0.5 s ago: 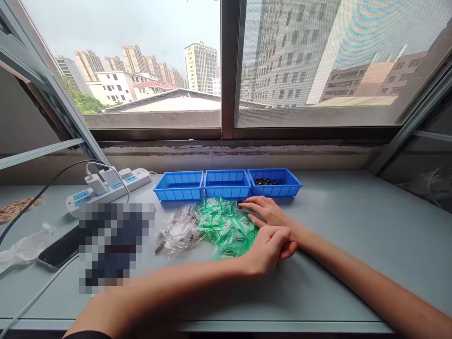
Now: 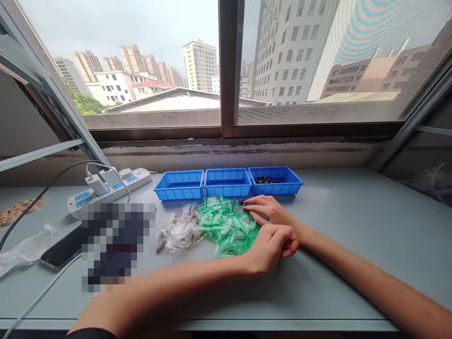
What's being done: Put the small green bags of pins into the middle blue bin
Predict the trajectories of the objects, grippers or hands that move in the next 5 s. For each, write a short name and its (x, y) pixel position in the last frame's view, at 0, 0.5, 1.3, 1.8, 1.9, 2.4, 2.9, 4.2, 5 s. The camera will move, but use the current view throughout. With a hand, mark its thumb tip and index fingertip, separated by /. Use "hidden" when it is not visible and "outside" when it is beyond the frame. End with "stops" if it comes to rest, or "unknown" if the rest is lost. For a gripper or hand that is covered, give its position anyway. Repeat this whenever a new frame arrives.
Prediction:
small black screw: (244, 204) (251, 208) (251, 208) (254, 200) (257, 196) (265, 203) (265, 205) (263, 202) hidden
left hand: (292, 234)/(290, 253) (290, 233)/(292, 252) (292, 233)/(292, 253) (291, 229)/(292, 247) (286, 226)/(286, 236) (268, 200)/(269, 216) (269, 200)/(263, 213) (264, 201)/(267, 211) (282, 216)/(288, 245)
right hand: (250, 212)/(240, 210) (254, 209)/(253, 214) (254, 210)/(250, 209) (255, 201)/(254, 203) (257, 196)/(257, 197) (261, 204)/(264, 208) (265, 208)/(263, 208) (262, 201)/(261, 203) (254, 210)/(244, 202)

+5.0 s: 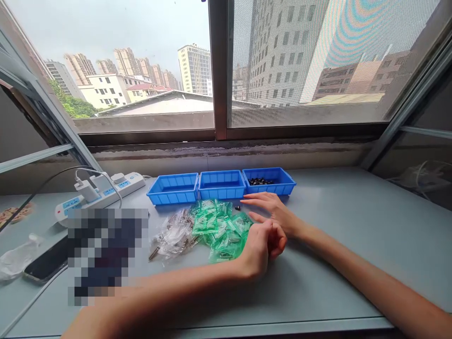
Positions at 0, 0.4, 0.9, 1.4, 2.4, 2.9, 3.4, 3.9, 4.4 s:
small black screw: (237, 207) (244, 207) (252, 207) (261, 203) (259, 204) (259, 194) (267, 185) (272, 183) hidden
left hand: (274, 219)/(281, 248) (274, 218)/(281, 249) (277, 221)/(280, 244) (264, 204)/(264, 221) (262, 202)/(262, 217) (266, 208)/(266, 218) (288, 236)/(285, 241) (301, 269)/(298, 265) (310, 308)/(298, 300)
right hand: (248, 212)/(239, 205) (245, 215)/(238, 211) (254, 210)/(250, 210) (259, 202)/(253, 192) (258, 207)/(254, 207) (259, 196)/(255, 198) (266, 185)/(264, 187) (270, 185)/(269, 184) (256, 209)/(253, 207)

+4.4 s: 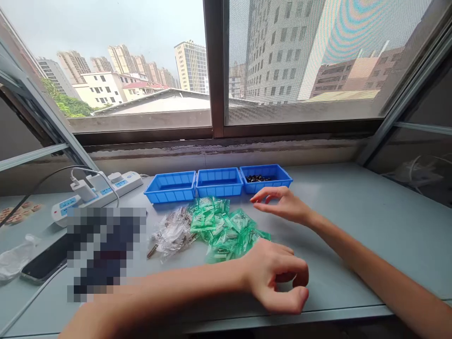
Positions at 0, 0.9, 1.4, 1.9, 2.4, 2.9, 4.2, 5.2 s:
small green bag of pins: (254, 234) (255, 219) (255, 214) (258, 193) (253, 189) (246, 194) (249, 206) (205, 177)
left hand: (304, 299)/(293, 293) (301, 296)/(289, 295) (303, 297)/(290, 293) (274, 213)/(266, 226) (243, 186)/(237, 193) (243, 189)/(236, 196) (239, 210)/(241, 207) (205, 183)/(192, 170)
right hand: (253, 206)/(250, 204) (252, 230)/(245, 204) (260, 220)/(249, 217) (259, 186)/(257, 191) (258, 194)/(259, 190) (247, 198)/(246, 194) (254, 205)/(251, 207) (249, 202)/(243, 194)

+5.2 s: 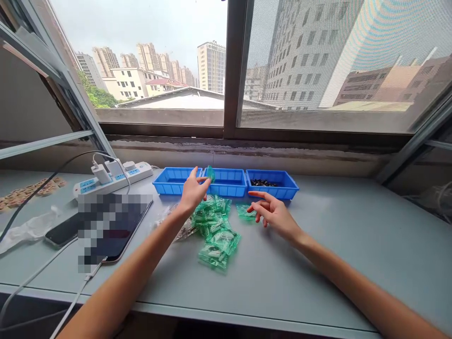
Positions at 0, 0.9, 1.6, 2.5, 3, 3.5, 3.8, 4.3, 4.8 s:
small green bag of pins: (210, 174) (210, 176) (215, 183) (215, 183) (215, 183) (215, 183) (215, 183) (215, 183) hidden
small green bag of pins: (246, 213) (246, 213) (246, 213) (247, 212) (251, 197) (248, 197) (249, 197) (247, 200) (232, 183)
left hand: (209, 180)/(198, 166) (213, 184)/(214, 181) (210, 184)/(201, 172) (210, 181)/(201, 174) (243, 198)/(237, 207) (242, 196)/(237, 197) (248, 201)/(237, 202) (235, 201)/(240, 197) (228, 181)/(225, 183)
right hand: (250, 203)/(245, 195) (248, 216)/(241, 213) (248, 217)/(242, 213) (248, 215)/(243, 212) (247, 208)/(248, 194) (248, 204)/(251, 202) (253, 199)/(251, 192) (255, 203)/(253, 211) (251, 200)/(252, 190)

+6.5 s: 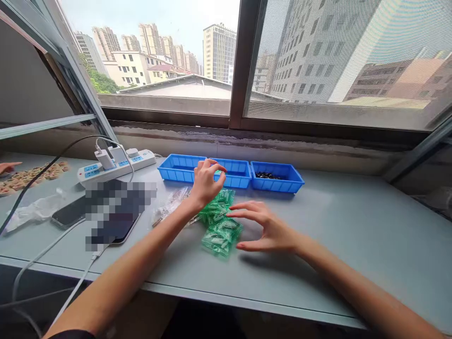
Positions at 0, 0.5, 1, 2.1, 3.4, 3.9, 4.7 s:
small green bag of pins: (229, 229) (228, 225) (255, 193) (251, 194) (214, 161) (215, 166) (218, 171)
left hand: (222, 173)/(226, 174) (225, 172)/(231, 175) (252, 184)/(247, 192) (244, 196)/(242, 196) (212, 161)/(210, 158) (211, 166)/(208, 160) (223, 202)/(216, 193)
right hand: (236, 248)/(225, 219) (240, 225)/(231, 225) (261, 186)/(255, 190) (257, 194)/(255, 198) (256, 192)/(252, 187) (256, 193)/(251, 188) (255, 196)/(249, 196)

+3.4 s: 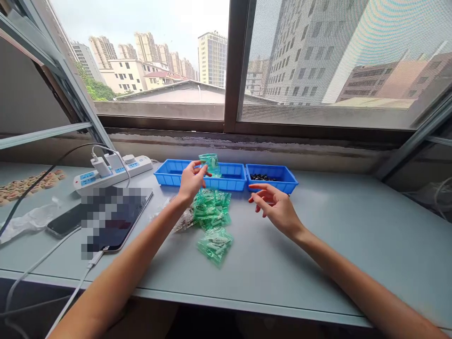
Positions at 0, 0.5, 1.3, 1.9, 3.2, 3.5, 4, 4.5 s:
small green bag of pins: (210, 166) (211, 170) (213, 175) stops
small green bag of pins: hidden hidden hidden (237, 208) (237, 205) (238, 203) (246, 194) (246, 192)
left hand: (207, 165)/(206, 163) (207, 170)/(204, 164) (219, 205)/(213, 197) (230, 223)/(235, 204) (222, 196)/(216, 202) (234, 193)/(231, 199) (247, 202)/(240, 203) (244, 198)/(241, 196)
right hand: (250, 194)/(247, 189) (251, 195)/(246, 190) (250, 198)/(244, 199) (248, 201)/(243, 201) (244, 211)/(241, 201) (244, 204)/(243, 197) (251, 193)/(249, 191) (246, 198)/(246, 196)

